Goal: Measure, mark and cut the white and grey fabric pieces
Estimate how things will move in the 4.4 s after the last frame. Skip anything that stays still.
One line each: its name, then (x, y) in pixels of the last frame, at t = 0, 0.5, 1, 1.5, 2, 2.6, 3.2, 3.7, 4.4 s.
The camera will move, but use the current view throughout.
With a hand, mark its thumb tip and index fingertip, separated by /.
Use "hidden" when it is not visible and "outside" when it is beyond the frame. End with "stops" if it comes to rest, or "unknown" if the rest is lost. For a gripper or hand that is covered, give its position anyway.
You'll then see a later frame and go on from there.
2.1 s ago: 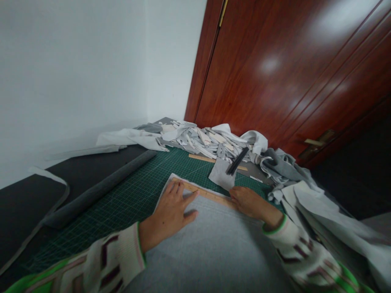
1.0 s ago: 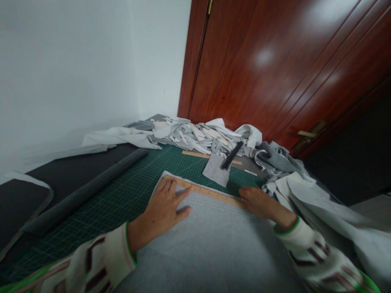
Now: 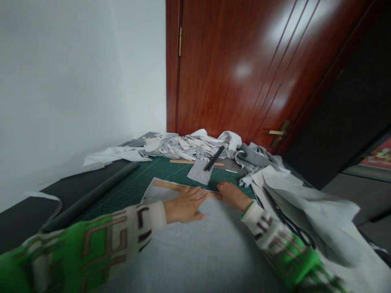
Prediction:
left hand: (203, 217)/(208, 196) (214, 216)/(217, 198) (218, 216)/(221, 198) (219, 216)/(221, 197) (218, 216)/(220, 197) (217, 215)/(221, 197) (216, 217)/(222, 202) (215, 217)/(220, 199) (215, 217)/(220, 199)

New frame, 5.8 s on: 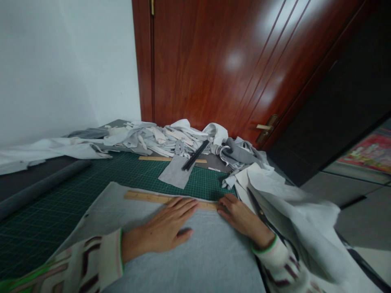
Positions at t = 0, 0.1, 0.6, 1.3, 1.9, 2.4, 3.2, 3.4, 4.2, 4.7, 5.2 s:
small marking chalk: hidden hidden hidden hidden (234, 205) (236, 204) (223, 195) (213, 197) (213, 198) (213, 200) hidden
right hand: (220, 210)/(218, 209) (223, 209)/(221, 210) (226, 210)/(225, 209) (229, 209)/(227, 210) (230, 210)/(228, 209) (235, 210)/(230, 208) (218, 196)/(217, 199) (211, 199)/(209, 203) (212, 198)/(211, 203) (212, 200)/(210, 205) (216, 201)/(215, 206)

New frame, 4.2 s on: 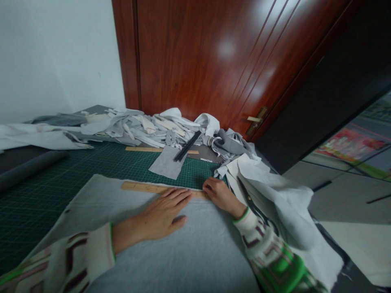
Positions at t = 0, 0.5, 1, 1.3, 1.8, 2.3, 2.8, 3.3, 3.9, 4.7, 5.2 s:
left hand: (185, 218)/(193, 198) (184, 218)/(192, 198) (185, 218)/(192, 198) (185, 218)/(193, 197) (185, 217)/(193, 198) (185, 217)/(194, 197) (184, 217)/(195, 198) (184, 217)/(194, 198) (184, 216)/(191, 196) (184, 215)/(190, 196) (184, 209)/(186, 188)
right hand: (204, 188)/(203, 193) (204, 189)/(202, 194) (208, 190)/(207, 195) (216, 190)/(214, 196) (225, 191)/(222, 198) (228, 190)/(226, 196) (230, 189)/(228, 192) (233, 189)/(227, 192) (232, 192)/(224, 194) (226, 193)/(229, 196) (227, 195)/(232, 197)

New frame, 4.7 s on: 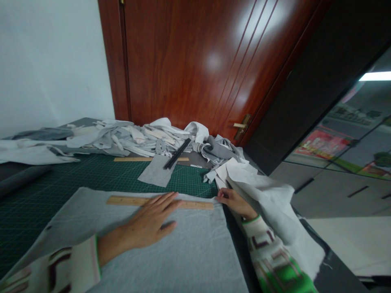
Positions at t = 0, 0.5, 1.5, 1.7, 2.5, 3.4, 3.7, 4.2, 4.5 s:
large light grey fabric piece: (142, 254) (143, 253) (144, 252) (144, 254) (145, 255) stops
left hand: (175, 223)/(181, 203) (174, 217)/(176, 196) stops
right hand: (216, 198)/(219, 200) (217, 199)/(221, 201) (218, 207)/(220, 203) (218, 203)/(223, 203) (221, 202)/(228, 204) unknown

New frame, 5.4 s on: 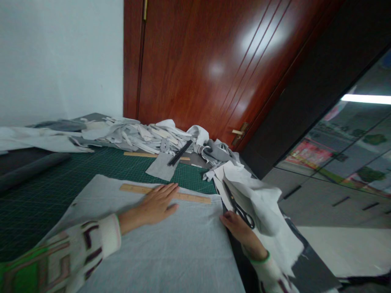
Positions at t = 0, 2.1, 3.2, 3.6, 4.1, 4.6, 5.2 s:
wooden ruler: (166, 194) (166, 194) (166, 194) (165, 196) (147, 198) (141, 197) (141, 197)
large light grey fabric piece: (151, 239) (150, 244) (153, 242) (149, 241) (131, 246) (127, 246) (124, 244)
small marking chalk: hidden hidden (225, 202) (223, 202) (213, 201) hidden hidden
left hand: (178, 205)/(179, 189) (178, 204)/(179, 188) (167, 192)/(164, 183) (158, 191)/(152, 191) (136, 189)/(130, 194) (130, 187)/(124, 192) (131, 187)/(125, 191)
right hand: (222, 216)/(224, 222) (248, 263)/(258, 271) (216, 203)/(220, 204) (216, 204)/(217, 206) (206, 205)/(209, 202) (208, 196)/(211, 197) (185, 204)/(182, 198)

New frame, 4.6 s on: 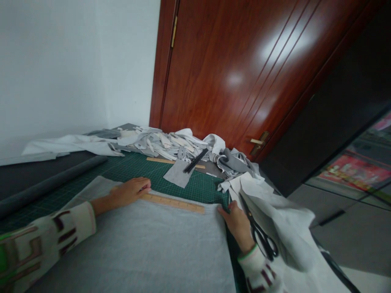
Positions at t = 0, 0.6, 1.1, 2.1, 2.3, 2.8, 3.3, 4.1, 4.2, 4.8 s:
wooden ruler: (159, 199) (159, 199) (160, 200) (172, 201) stops
left hand: (150, 189)/(145, 193) (151, 189)/(146, 192) (153, 188)/(146, 192) (197, 243)/(209, 226) (206, 243)/(215, 225) (202, 243)/(210, 210) (201, 237)/(209, 211) stops
right hand: (223, 208)/(226, 208) (199, 212)/(196, 206) (196, 211)/(194, 206) (213, 213)/(211, 209) (214, 212)/(212, 208) (214, 210)/(213, 205) (218, 211)/(217, 206) (218, 213)/(216, 209) (217, 213)/(216, 210) (228, 213)/(228, 214)

